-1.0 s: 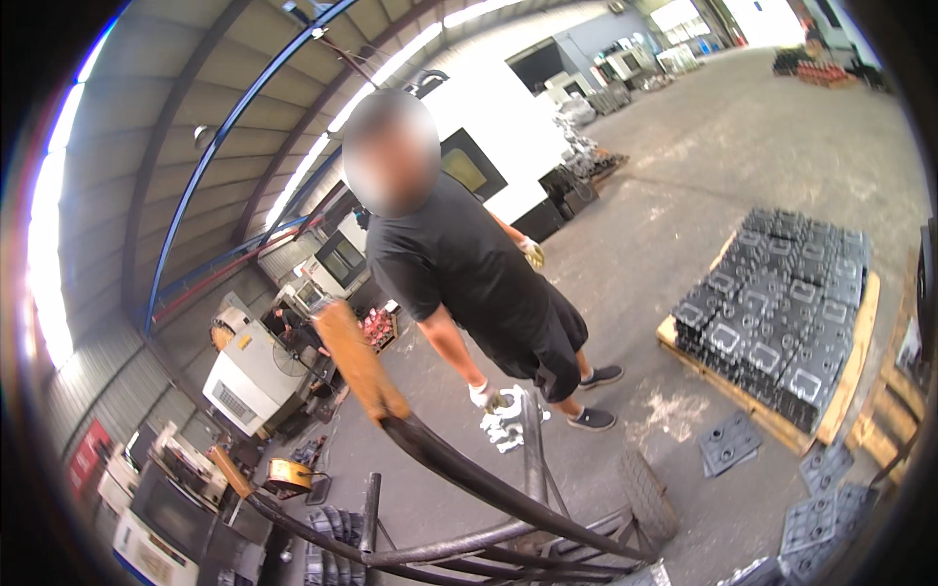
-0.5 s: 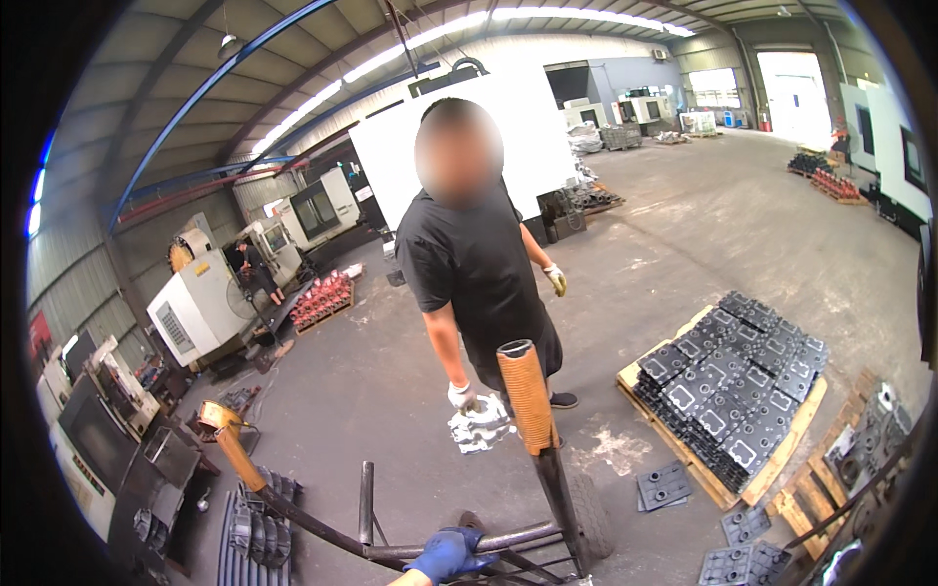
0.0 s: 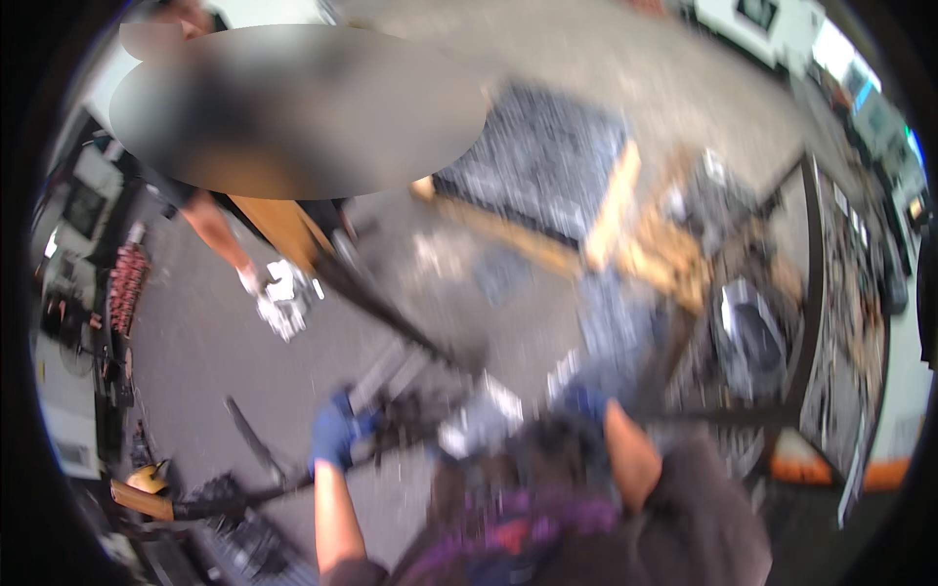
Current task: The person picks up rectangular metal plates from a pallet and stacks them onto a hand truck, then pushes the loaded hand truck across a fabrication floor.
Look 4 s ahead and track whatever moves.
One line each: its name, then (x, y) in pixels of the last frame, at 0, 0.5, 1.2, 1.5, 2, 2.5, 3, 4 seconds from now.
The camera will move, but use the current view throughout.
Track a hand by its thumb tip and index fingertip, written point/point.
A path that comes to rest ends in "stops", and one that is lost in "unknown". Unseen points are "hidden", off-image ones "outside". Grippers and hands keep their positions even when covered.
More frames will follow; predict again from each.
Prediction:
dark gray rectangular metal plate with two holes: (481, 420) (481, 420) (481, 420) (481, 420) (481, 420) (478, 427) (480, 429) (620, 478)
left hand: (385, 437)/(366, 418) (386, 417)/(373, 402) (413, 398)/(391, 380) (386, 410)/(365, 384) (447, 464)/(447, 470) (449, 457)/(450, 456) (457, 456)/(454, 452) (585, 481)/(592, 459)
right hand: (572, 401)/(575, 397) (576, 432)/(573, 437) (563, 453)/(570, 439) (551, 472)/(554, 470) (526, 458)/(525, 456) (489, 425)/(493, 415) (486, 413)/(495, 414) (610, 500)/(631, 497)

